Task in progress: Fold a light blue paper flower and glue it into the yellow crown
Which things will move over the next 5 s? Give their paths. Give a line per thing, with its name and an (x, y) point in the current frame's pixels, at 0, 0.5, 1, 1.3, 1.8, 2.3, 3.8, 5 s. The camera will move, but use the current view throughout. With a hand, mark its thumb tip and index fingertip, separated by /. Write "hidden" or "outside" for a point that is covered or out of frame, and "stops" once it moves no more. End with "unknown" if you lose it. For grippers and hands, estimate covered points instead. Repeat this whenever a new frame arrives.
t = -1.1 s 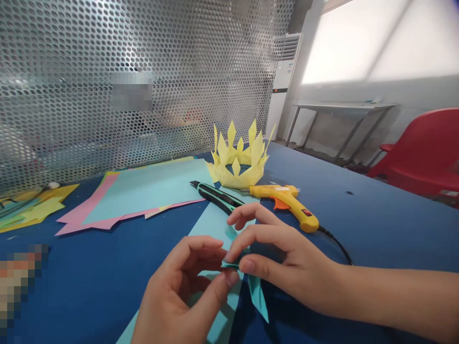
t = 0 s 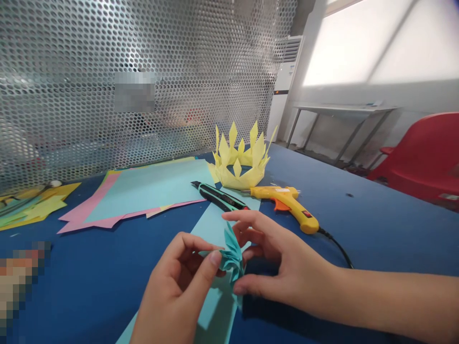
light blue paper flower: (232, 260) (222, 248) (219, 246) (217, 245) (237, 265) (231, 255) (227, 248) (225, 250)
yellow hot glue gun: (286, 201) (286, 201) (292, 200) (314, 193) (311, 192) (307, 190) stops
left hand: (220, 245)/(214, 254) (224, 251)/(214, 251) (222, 246)/(212, 243) (221, 248)/(215, 241) (236, 264)/(233, 259) (234, 253)/(233, 246) (239, 271)/(224, 267) (230, 272)/(229, 277)
right hand: (234, 292)/(222, 222) (243, 228)/(234, 220) (292, 212)/(276, 172) (317, 201)/(307, 171) (266, 194)/(268, 194) (241, 261)/(240, 248) (232, 270)/(227, 263) (241, 264)/(234, 272)

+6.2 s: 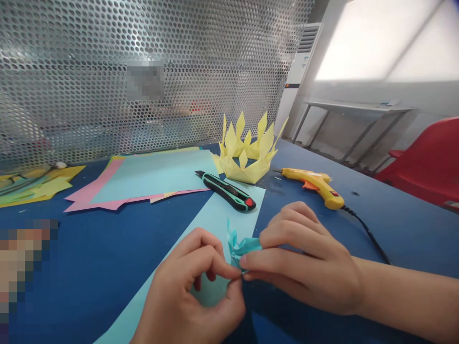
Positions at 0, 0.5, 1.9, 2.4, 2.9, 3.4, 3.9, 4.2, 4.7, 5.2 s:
light blue paper flower: (241, 250) (242, 249) (241, 266) (237, 264) (240, 258) (245, 262) (250, 265) (245, 262) (249, 271) (251, 278)
left hand: (231, 271)/(233, 293) (232, 266)/(232, 285) (232, 245)/(233, 233) (230, 241)/(225, 243) (233, 243)/(236, 244) (235, 248)/(241, 240) (238, 250)/(245, 242) (237, 248)/(240, 242) (243, 254)/(246, 253) (242, 256)/(247, 261)
right hand: (251, 262)/(246, 264) (255, 253)/(250, 269) (250, 246)/(235, 252) (249, 249)/(236, 257) (244, 240)/(232, 245) (244, 249)/(233, 247) (251, 240)/(238, 247) (245, 242)/(237, 249) (246, 257)/(244, 261) (244, 271)/(244, 263)

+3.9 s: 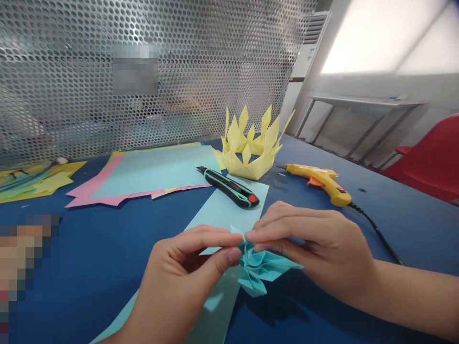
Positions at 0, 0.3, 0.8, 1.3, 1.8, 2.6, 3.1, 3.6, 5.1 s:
light blue paper flower: (255, 265) (250, 261) (254, 271) (256, 277) (258, 278) (263, 266) (232, 233) (236, 219) (239, 223)
left hand: (242, 248)/(250, 240) (241, 246)/(245, 240) (247, 253)/(251, 251) (246, 254)/(252, 260) (240, 252)/(247, 260) (244, 248)/(235, 270) (221, 227)/(213, 243) (225, 233)/(218, 238) (242, 242)/(227, 239)
right hand: (257, 238)/(243, 245) (249, 240)/(241, 247) (251, 255)/(248, 259) (249, 270)/(249, 262) (247, 269)/(247, 262) (243, 248)/(241, 250) (245, 255)/(243, 236) (249, 213)/(244, 210) (251, 225)/(257, 235)

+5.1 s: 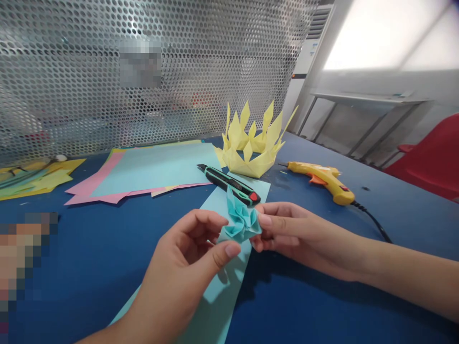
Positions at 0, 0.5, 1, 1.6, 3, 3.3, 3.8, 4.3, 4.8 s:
light blue paper flower: (241, 222) (247, 230) (245, 227) (245, 232) (242, 237) (238, 238) (244, 239) (245, 238) (243, 242)
left hand: (245, 241)/(229, 238) (250, 252)/(239, 259) (243, 236)/(236, 253) (253, 252)/(247, 252) (245, 254)/(254, 260) (244, 246)/(245, 249) (240, 239)/(239, 252) (241, 247)/(237, 244) (238, 256)/(238, 253)
right hand: (254, 223)/(260, 234) (252, 222)/(257, 231) (254, 225)/(262, 223) (251, 251)/(253, 253) (257, 245)/(260, 260) (253, 249)/(255, 250) (262, 256)/(250, 258) (261, 251)/(254, 257) (259, 257)/(254, 265)

